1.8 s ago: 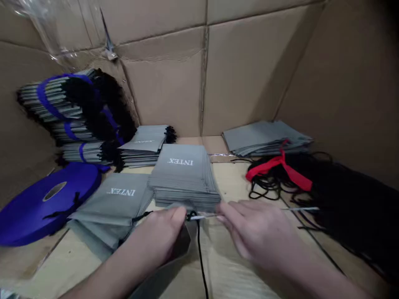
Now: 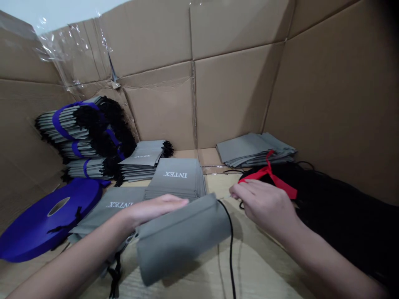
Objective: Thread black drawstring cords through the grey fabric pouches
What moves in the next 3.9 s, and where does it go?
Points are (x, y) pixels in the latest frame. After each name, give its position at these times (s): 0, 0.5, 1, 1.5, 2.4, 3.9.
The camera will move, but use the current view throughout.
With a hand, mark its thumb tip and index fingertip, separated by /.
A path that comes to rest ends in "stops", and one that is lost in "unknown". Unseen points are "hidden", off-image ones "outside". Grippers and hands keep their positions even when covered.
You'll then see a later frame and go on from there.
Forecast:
grey fabric pouch: (184, 238) (192, 216) (197, 221) (199, 222) (195, 223) (184, 227)
black drawstring cord: (231, 245) (235, 239) (235, 229) (233, 222) (149, 198) (145, 189)
long thin threading needle with white ends: (228, 198) (230, 189) (219, 196) (161, 200) (154, 200) (152, 192)
left hand: (188, 201)/(189, 214) (166, 196)/(167, 206) (167, 200)/(163, 203) (158, 200)/(160, 203) (151, 185)/(151, 199) (150, 191)/(147, 189)
right hand: (246, 189)/(237, 198) (249, 192)/(235, 195) (216, 197)/(223, 204) (216, 192)/(233, 203) (216, 196)/(226, 207) unknown

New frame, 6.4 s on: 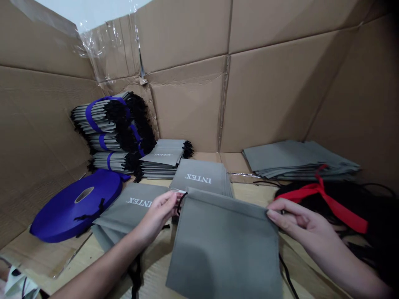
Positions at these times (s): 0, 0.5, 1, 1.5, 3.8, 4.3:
grey fabric pouch: (224, 248) (219, 253) (222, 268) (326, 176) (257, 243) (237, 243)
black drawstring cord: (284, 267) (285, 275) outside (327, 274) (191, 194) (198, 192)
long thin threading needle with white ends: (181, 192) (176, 196) (249, 154) (341, 101) hidden (190, 205)
left hand: (180, 196)/(186, 196) (181, 198)/(174, 217) (177, 188)/(159, 209) (341, 258)/(333, 246) (175, 190)/(176, 199) (179, 199)/(184, 208)

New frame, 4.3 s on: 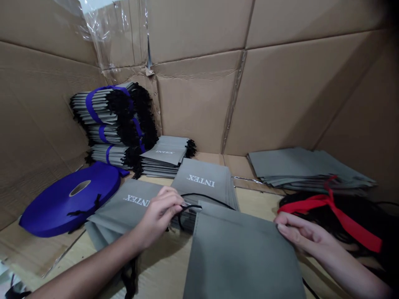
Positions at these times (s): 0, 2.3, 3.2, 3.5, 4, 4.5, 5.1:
grey fabric pouch: (242, 256) (211, 267) (201, 275) (200, 273) (216, 283) (215, 282) (211, 287)
black drawstring cord: (203, 197) (286, 287) outside outside outside outside outside
long thin threading needle with white ends: (192, 208) (272, 232) (293, 235) (298, 236) hidden hidden hidden
left hand: (182, 204)/(186, 214) (192, 220)/(177, 231) (185, 222)/(170, 231) (187, 224)/(170, 231) (194, 234)/(179, 241) (193, 236)/(178, 242) (196, 237)/(180, 247)
right hand: (275, 223)/(279, 236) (284, 233)/(294, 250) unknown

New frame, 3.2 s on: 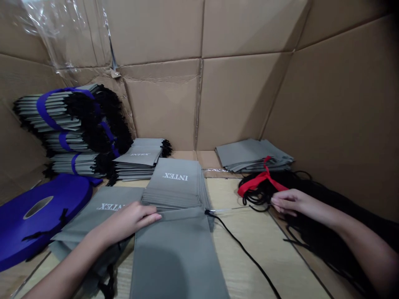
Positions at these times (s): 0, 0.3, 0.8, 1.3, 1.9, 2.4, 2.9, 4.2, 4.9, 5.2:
grey fabric pouch: (176, 256) (176, 255) (190, 258) (189, 258) (186, 263) (181, 271) (185, 281) (167, 272) stops
black drawstring cord: (246, 252) (248, 252) (267, 270) (256, 260) (255, 267) (264, 278) (261, 275) (223, 258) stops
long thin threading needle with white ends: (245, 206) (250, 206) hidden hidden hidden (252, 217) (250, 213) (240, 220) stops
left hand: (160, 214)/(148, 226) (162, 216)/(148, 226) (169, 223)/(157, 233) (169, 225)/(157, 235) (171, 226)/(159, 238) (168, 228)/(154, 239) (177, 246)/(167, 237) (184, 222)/(182, 224) stops

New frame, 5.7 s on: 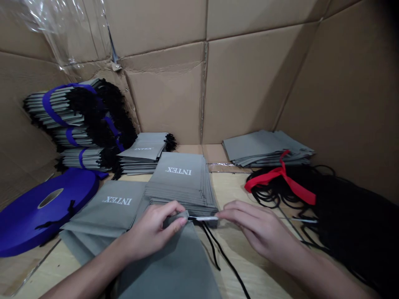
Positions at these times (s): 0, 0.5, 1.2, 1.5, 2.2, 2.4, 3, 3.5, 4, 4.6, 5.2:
grey fabric pouch: (171, 266) (170, 263) (179, 259) (178, 261) (172, 263) (174, 263) (183, 269) (187, 285) (183, 296) (182, 290) (179, 285)
black drawstring cord: (226, 259) (226, 257) (221, 251) (221, 252) (224, 255) (224, 255) (206, 247) (214, 260) (217, 274) (211, 268) (206, 267)
long thin threading needle with white ends: (252, 219) (257, 222) (248, 228) (248, 229) (250, 224) (250, 224) (267, 238) (285, 258) (277, 249) (275, 241) (270, 249)
left hand: (185, 219)/(183, 218) (181, 214)/(174, 213) (180, 209)/(176, 211) (181, 210)/(178, 218) (180, 209)/(184, 220) (181, 211)/(186, 221) (192, 224)/(193, 231) (203, 243)/(188, 241) (192, 250)/(186, 246) (195, 243)/(189, 248) (188, 236)/(190, 248)
right hand: (238, 217)/(216, 218) (238, 217)/(215, 216) (227, 220)/(209, 218) (226, 221)/(207, 219) (231, 217)/(214, 217) (229, 219)/(213, 218) (218, 234)/(205, 226) (214, 244)/(200, 234) (212, 244)/(198, 236) (209, 242)/(198, 236) (208, 244)/(204, 249)

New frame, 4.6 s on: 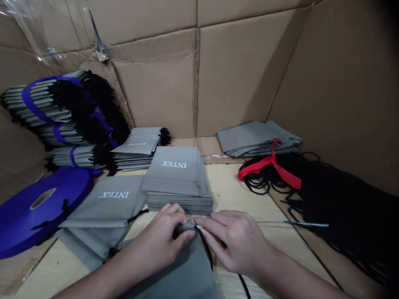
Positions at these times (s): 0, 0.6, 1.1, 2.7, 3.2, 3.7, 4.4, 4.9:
grey fabric pouch: (181, 272) (178, 268) (180, 263) (171, 258) (164, 248) (164, 269) (174, 266) (176, 265)
black drawstring cord: (208, 251) (203, 250) (223, 254) (204, 244) (201, 230) (209, 250) (208, 225) (201, 215)
long thin threading needle with white ends: (265, 223) (261, 229) (254, 235) (196, 227) (241, 205) (239, 203) (259, 220) (206, 212)
left hand: (192, 230)/(187, 235) (185, 224)/(187, 235) (187, 217)/(190, 224) (189, 220)/(191, 226) (180, 199)/(177, 209) (189, 213)/(185, 223) (196, 213)/(191, 222) (191, 208)/(186, 218)
right hand: (205, 228)/(195, 223) (204, 230)/(201, 234) (209, 223)/(209, 219) (221, 237)/(201, 221) (222, 209)/(214, 202) (228, 207)/(219, 215) (216, 210)/(224, 222) (216, 209)/(225, 223)

